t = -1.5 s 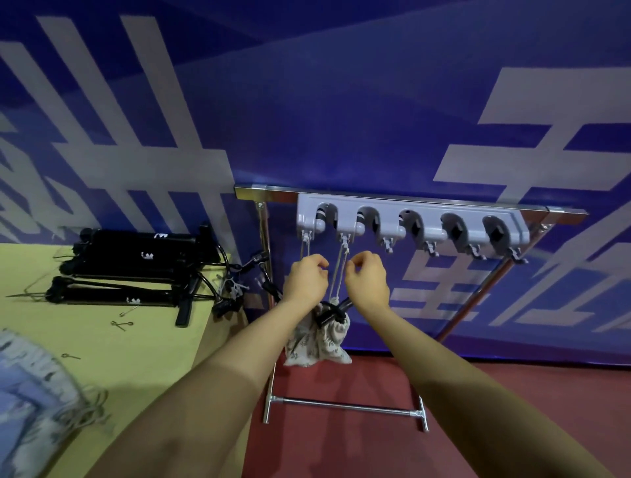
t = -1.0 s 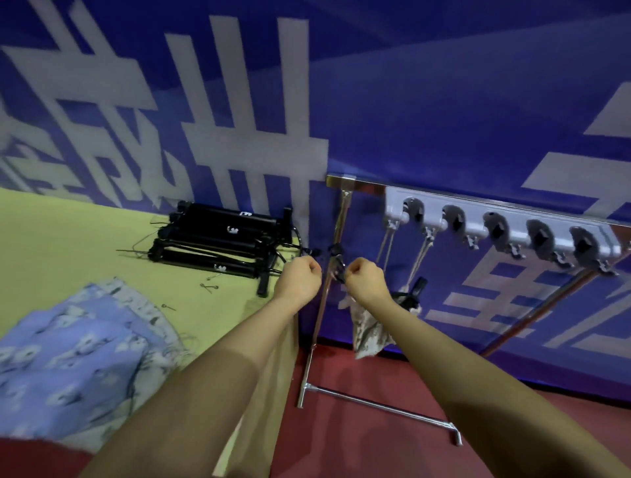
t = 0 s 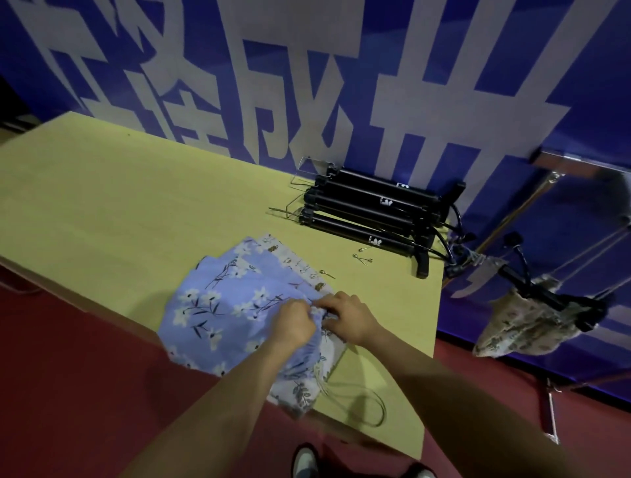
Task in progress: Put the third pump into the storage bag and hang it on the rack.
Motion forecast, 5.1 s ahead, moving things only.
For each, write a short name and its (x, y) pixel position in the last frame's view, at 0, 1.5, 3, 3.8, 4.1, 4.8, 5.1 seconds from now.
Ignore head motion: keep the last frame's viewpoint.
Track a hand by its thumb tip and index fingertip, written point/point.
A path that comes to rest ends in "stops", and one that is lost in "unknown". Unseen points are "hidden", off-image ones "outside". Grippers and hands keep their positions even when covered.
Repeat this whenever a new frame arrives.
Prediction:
blue floral drawstring bag: (237, 315) (254, 297) (272, 298) (284, 293) (293, 292) (297, 303) (303, 304)
left hand: (307, 311)/(306, 319) (315, 262)/(326, 258) (317, 261)/(328, 227) (299, 230)/(308, 193) (305, 226)/(314, 195) (326, 219)/(325, 212) (324, 219)/(324, 215)
right hand: (323, 319)/(313, 302) (337, 264)/(335, 261) (376, 254)/(373, 252) (322, 241)/(322, 221) (336, 230)/(324, 220) (357, 237)/(360, 223) (355, 232)/(359, 217)

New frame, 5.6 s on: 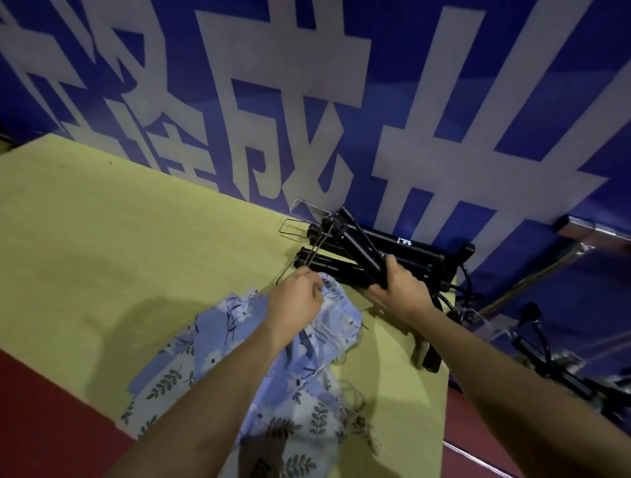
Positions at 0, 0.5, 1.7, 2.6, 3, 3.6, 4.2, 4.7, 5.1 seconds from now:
blue floral drawstring bag: (296, 355) (292, 359) (258, 381) (265, 376) (267, 372) (281, 375) (280, 376) (279, 381) (281, 381)
black hand pump: (385, 279) (403, 298) (389, 332) (342, 267) (315, 244) (305, 255) (290, 298) (284, 304) (289, 313)
left hand: (314, 281)/(319, 280) (311, 306)/(313, 267) (311, 323)/(323, 277) (307, 292)/(296, 273) (305, 289)/(292, 279) (295, 284)/(286, 255) (274, 279)/(247, 204) (282, 240)/(269, 222) (291, 241)/(275, 236)
right hand: (370, 284)/(382, 269) (379, 297)/(392, 274) (362, 323)/(353, 295) (350, 302)/(347, 289) (325, 311)/(327, 304) (291, 257)/(301, 238) (288, 295)/(302, 271) (311, 295)/(308, 266) (424, 214)/(403, 226)

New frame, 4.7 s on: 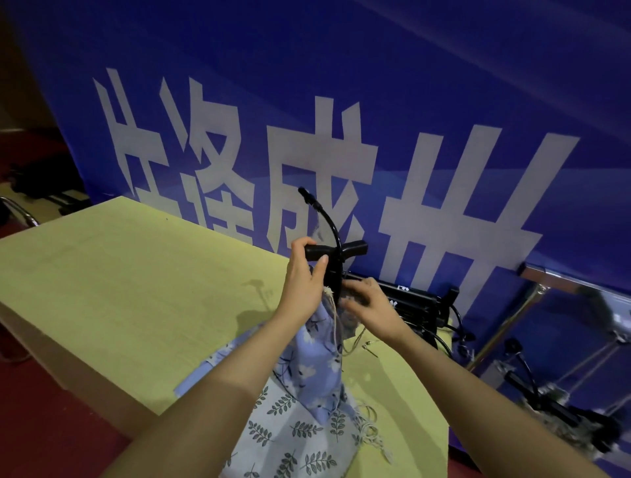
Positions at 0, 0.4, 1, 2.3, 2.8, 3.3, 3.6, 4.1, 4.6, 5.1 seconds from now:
blue floral drawstring bag: (315, 360) (317, 352) (336, 350) outside outside outside outside (619, 472) outside outside
black hand pump: (332, 281) (336, 274) (356, 260) outside outside outside outside outside outside outside
left hand: (325, 254)/(318, 242) (331, 254)/(321, 250) (362, 249)/(351, 243) outside outside outside outside outside outside (616, 381)/outside
right hand: (339, 300)/(336, 281) (415, 241)/(402, 250) (406, 159)/(418, 190) outside outside outside outside outside outside outside

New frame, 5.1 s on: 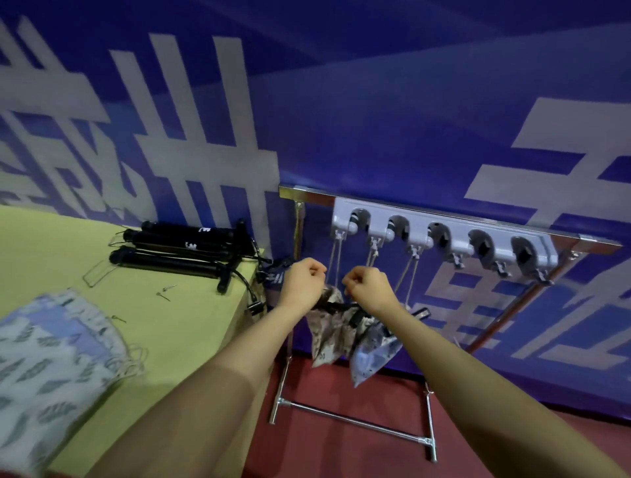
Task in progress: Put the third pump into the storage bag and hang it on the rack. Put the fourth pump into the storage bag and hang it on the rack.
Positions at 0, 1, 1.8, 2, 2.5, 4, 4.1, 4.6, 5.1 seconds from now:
white leaf-print drawstring bag: (44, 379) (39, 393) (45, 393) (42, 388) (58, 376) (108, 359) (113, 359) (113, 354) (130, 326)
small metal inflation needle: (118, 318) (118, 318) (118, 318) (118, 318) hidden (129, 303) (130, 303) (81, 289) hidden
left hand: (316, 273)/(326, 273) (79, 372)/(89, 366) (98, 349)/(89, 340) (83, 327)/(90, 320) (55, 290)/(53, 287) (55, 294)/(74, 263) (59, 294)/(79, 263) (54, 278)/(80, 240) (48, 258)/(58, 217)
right hand: (347, 280)/(344, 288) (127, 374)/(113, 366) (99, 331)/(93, 332) (98, 314)/(92, 317) (60, 304)/(88, 292) (142, 299)/(145, 302) (144, 298)/(148, 303) (95, 298)/(88, 297) (93, 272)/(100, 259)

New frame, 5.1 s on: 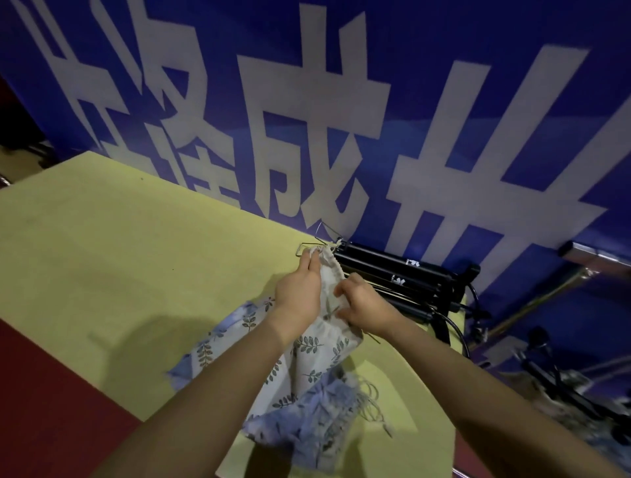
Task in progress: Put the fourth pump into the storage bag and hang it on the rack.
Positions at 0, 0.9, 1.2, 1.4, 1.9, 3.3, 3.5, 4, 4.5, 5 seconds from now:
white leaf-print drawstring bag: (306, 345) (321, 340) (320, 342) (320, 342) (316, 347) (294, 346) (285, 335) (299, 352) (313, 343) (317, 349)
black hand pump: (394, 304) (394, 304) (382, 294) (382, 294) (394, 276) (415, 301) (413, 292) (389, 237) (351, 221) (357, 240)
left hand: (301, 289)/(311, 242) (327, 285)/(333, 259) (324, 286)/(331, 261) (324, 287)/(331, 262) (321, 295)/(340, 270) (366, 321)/(359, 271) (361, 296)/(349, 270) (354, 276)/(335, 268) (336, 277)/(320, 254) (325, 293)/(331, 249)
right hand: (334, 309)/(335, 292) (380, 278)/(383, 258) (359, 291)/(363, 279) (361, 296)/(365, 282) (374, 286)/(385, 261) (377, 317)/(364, 283) (367, 296)/(360, 271) (343, 293)/(356, 258) (356, 250)/(350, 259) (354, 241)/(355, 233)

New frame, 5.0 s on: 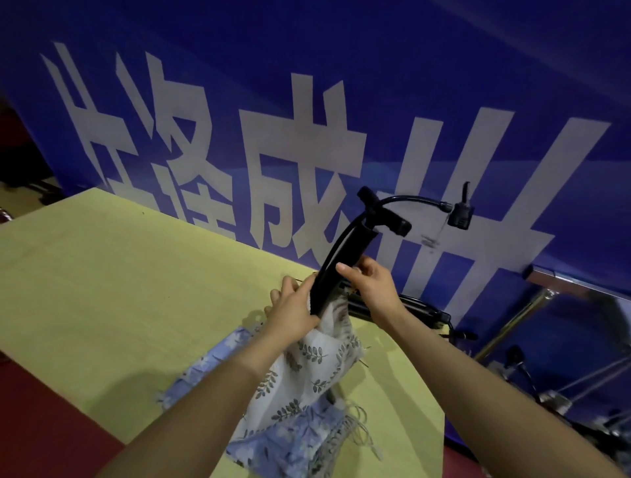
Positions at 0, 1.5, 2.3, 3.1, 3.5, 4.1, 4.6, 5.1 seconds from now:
white leaf-print drawstring bag: (306, 365) (295, 343) (288, 339) (295, 347) (426, 448) outside outside outside
black hand pump: (340, 261) (315, 271) (318, 258) (315, 276) (432, 324) outside outside outside
left hand: (313, 313)/(318, 273) (294, 269)/(317, 233) (339, 254)/(321, 253) (359, 266)/(345, 229) (473, 288)/(444, 232) outside outside outside
right hand: (338, 263)/(339, 256) (343, 257)/(333, 240) (340, 175)/(328, 169) (416, 169)/(390, 216) outside/(619, 214) outside outside outside

